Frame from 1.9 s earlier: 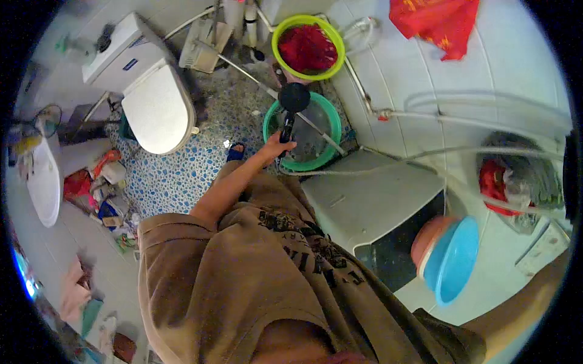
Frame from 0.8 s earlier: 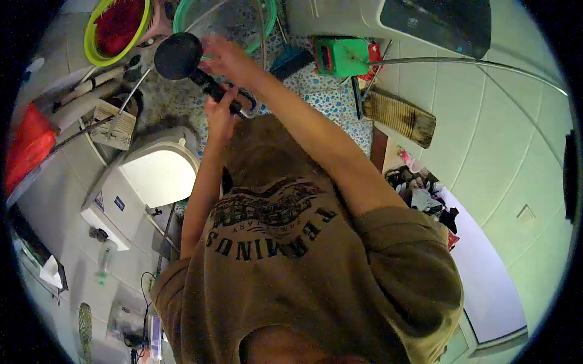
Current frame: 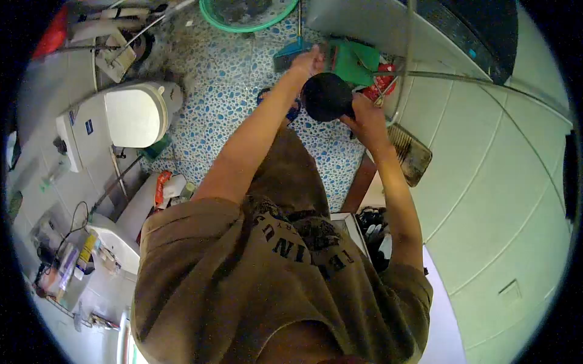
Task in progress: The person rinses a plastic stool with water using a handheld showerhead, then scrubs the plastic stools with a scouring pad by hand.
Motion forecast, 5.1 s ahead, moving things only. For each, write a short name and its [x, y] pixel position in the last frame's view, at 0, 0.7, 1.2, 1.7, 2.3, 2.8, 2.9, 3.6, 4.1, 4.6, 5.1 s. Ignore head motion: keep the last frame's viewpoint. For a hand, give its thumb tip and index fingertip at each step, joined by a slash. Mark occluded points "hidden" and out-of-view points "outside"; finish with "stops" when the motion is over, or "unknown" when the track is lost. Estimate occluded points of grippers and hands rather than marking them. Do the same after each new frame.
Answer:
black handheld showerhead: [330, 100] [316, 69] [293, 78] [290, 79] [282, 93] [250, 116] [237, 121] [219, 103] [220, 86] [215, 89] [211, 96]
green and orange plastic stool: [351, 62] [351, 62] [351, 62] [351, 62] [347, 64] [300, 63] [279, 66] [209, 72] [209, 72] [209, 72] [203, 71]
steel wool scouring pad: hidden hidden hidden hidden hidden hidden hidden [230, 53] [221, 52] [186, 70] [176, 77]
long metal pole: [483, 83] [483, 83] [500, 131] [470, 118] [439, 109] stops
left hand: [315, 44]/[317, 57] [352, 82]/[353, 73] [320, 72]/[319, 67] [311, 70]/[307, 65] [304, 87]/[298, 80] [275, 99]/[267, 89] [260, 100]/[252, 91] [229, 78]/[223, 74] [227, 61]/[221, 57] [217, 66]/[213, 62] [212, 76]/[208, 72]
right hand: [339, 121]/[347, 102] [388, 83]/[387, 67] [450, 111]/[450, 105] [417, 100]/[415, 91] [338, 67]/[331, 63] [301, 62]/[309, 59] [277, 57]/[287, 56] [235, 49]/[234, 46] [234, 53]/[232, 48] [209, 77]/[202, 77] [190, 77]/[184, 77]

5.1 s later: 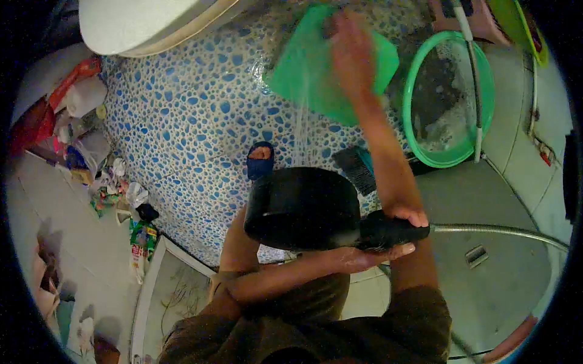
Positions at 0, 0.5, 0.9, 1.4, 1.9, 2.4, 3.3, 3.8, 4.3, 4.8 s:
black handheld showerhead: [335, 221] [334, 214] [368, 202] [375, 185] [382, 171] [428, 170] [460, 294] [482, 313] [456, 278] [427, 271]
green and orange plastic stool: [330, 66] [329, 66] [297, 79] stops
steel wool scouring pad: [333, 25] [323, 40] [368, 92] [391, 34] [373, 83] [480, 109] hidden hidden hidden hidden
long metal pole: [373, 300] [373, 300] [373, 300] [373, 300] [373, 300] [440, 157] [398, 342] [380, 339] [386, 308] [386, 308]
left hand: [410, 253]/[417, 228] [417, 236]/[422, 210] [427, 233]/[430, 210] [435, 220]/[437, 193] [419, 208]/[420, 184] [450, 194]/[452, 179] [463, 274]/[457, 254] [478, 282]/[471, 261] [450, 289]/[447, 276] [390, 312]/[402, 290]
right hand: [320, 50]/[316, 32] [328, 60]/[322, 42] [340, 118]/[332, 104] [337, 65]/[339, 49] [324, 94]/[325, 75] [430, 218]/[439, 210] [414, 361]/[410, 359] [399, 354]/[396, 353] [389, 332]/[388, 325] [411, 315]/[433, 283]

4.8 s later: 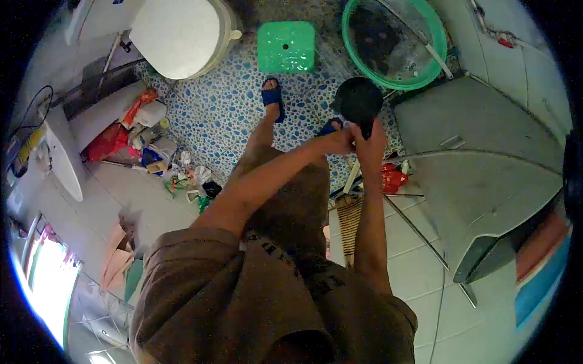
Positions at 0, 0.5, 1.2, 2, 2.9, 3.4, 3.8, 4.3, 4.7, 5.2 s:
black handheld showerhead: [360, 105] [337, 84] [409, 78] [377, 64] [387, 90] [156, 25] [118, 37] [98, 33] [124, 20] [131, 22]
green and orange plastic stool: [286, 47] [286, 47] [286, 47] [286, 47] [271, 62] [131, 46] [129, 34] [129, 34] [129, 34] [106, 37]
steel wool scouring pad: hidden hidden hidden [267, 32] [263, 66] [140, 42] [84, 81] [98, 102] [110, 77] hidden
left hand: [359, 150]/[365, 136] [281, 54]/[280, 59] [334, 56]/[334, 45] [274, 38]/[271, 29] [274, 64]/[267, 64] [134, 48]/[127, 43] [89, 78]/[78, 83] [96, 98]/[95, 105] [114, 73]/[99, 70] [87, 45]/[74, 49]
right hand: [351, 125]/[369, 113] [336, 100]/[345, 90] [399, 81]/[398, 84] [356, 76]/[364, 75] [367, 104]/[371, 103] [155, 55]/[161, 42] [119, 49]/[120, 37] [99, 51]/[107, 44] [121, 34]/[130, 25] [129, 36]/[138, 28]

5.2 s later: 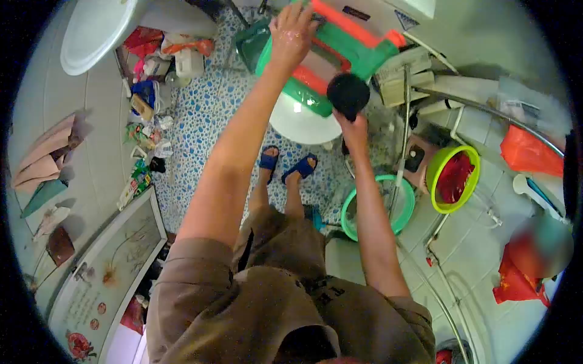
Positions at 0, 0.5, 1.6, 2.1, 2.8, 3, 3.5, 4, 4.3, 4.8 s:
black handheld showerhead: [348, 102] [365, 53] [366, 60] [365, 55] [378, 60] [374, 91] [353, 137] [406, 174] [441, 208] [443, 193]
green and orange plastic stool: [323, 56] [330, 52] [332, 55] [332, 55] [347, 51] [342, 46] [368, 55] [375, 62] stops
steel wool scouring pad: hidden hidden [310, 35] [278, 74] [361, 109] hidden hidden hidden hidden hidden
left hand: [315, 27]/[313, 6] outside [312, 56]/[321, 37] [286, 84]/[285, 74] [356, 122]/[360, 118] [321, 83]/[321, 77] [368, 78]/[355, 69] [357, 69]/[342, 66] stops
right hand: [335, 113]/[339, 110] [349, 61]/[355, 58] [354, 65]/[357, 59] [352, 63]/[356, 59] [366, 70]/[370, 65] [361, 103]/[366, 97] [343, 154]/[357, 147] [395, 179]/[401, 173] [437, 208]/[434, 207] [440, 189]/[438, 191]

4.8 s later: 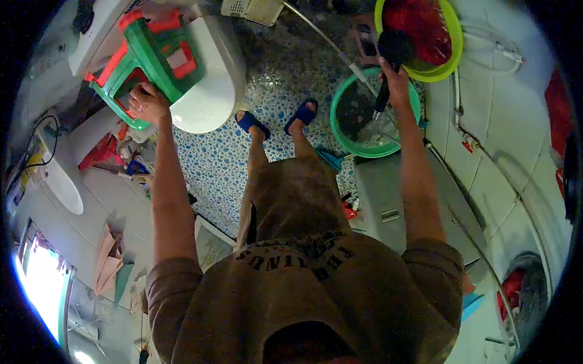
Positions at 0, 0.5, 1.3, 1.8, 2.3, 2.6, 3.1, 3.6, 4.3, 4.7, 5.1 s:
black handheld showerhead: [392, 62] [379, 51] [339, 63] [330, 39] [326, 39] [252, 93] [246, 90] [414, 70] [394, 38] stops
green and orange plastic stool: [144, 68] [146, 68] [145, 75] [142, 74] [136, 74] [133, 77] [137, 76] [132, 87] [137, 80] [150, 62] [125, 130]
left hand: [146, 82]/[140, 88] [147, 82]/[140, 89] [146, 82]/[139, 87] [146, 81]/[139, 88] [148, 84]/[142, 90] [146, 85]/[142, 89] [148, 86]/[145, 90] [133, 104]/[130, 110] [133, 103]/[129, 105] [166, 46]/[151, 40] [159, 85]/[145, 79]
right hand: [381, 61]/[384, 63] [366, 56]/[370, 58] [334, 70]/[342, 69] [314, 49]/[319, 46] [308, 52]/[315, 48] [248, 117]/[251, 97] [234, 127]/[236, 108] [402, 65]/[408, 68] [397, 52]/[416, 41] unknown

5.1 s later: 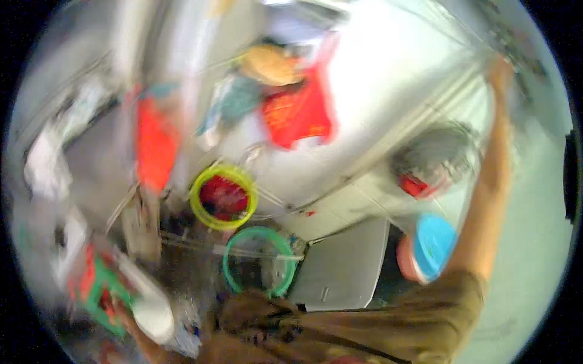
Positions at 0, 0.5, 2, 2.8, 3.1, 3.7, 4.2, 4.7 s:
green and orange plastic stool: [102, 291] [104, 266] [100, 261] [99, 259] [96, 259] [102, 258] stops
steel wool scouring pad: hidden [123, 276] [96, 253] [81, 264] [78, 260] [106, 237] [103, 222] [115, 236]
left hand: [118, 265]/[109, 259] [121, 278]/[118, 277] [105, 276]/[91, 278] stops
right hand: [490, 73]/[494, 64] [364, 104]/[367, 85] [97, 253]/[94, 251] [86, 265]/[82, 263] [85, 266]/[82, 265] [102, 234]/[102, 229] [103, 226]/[108, 219] [109, 234]/[113, 224]

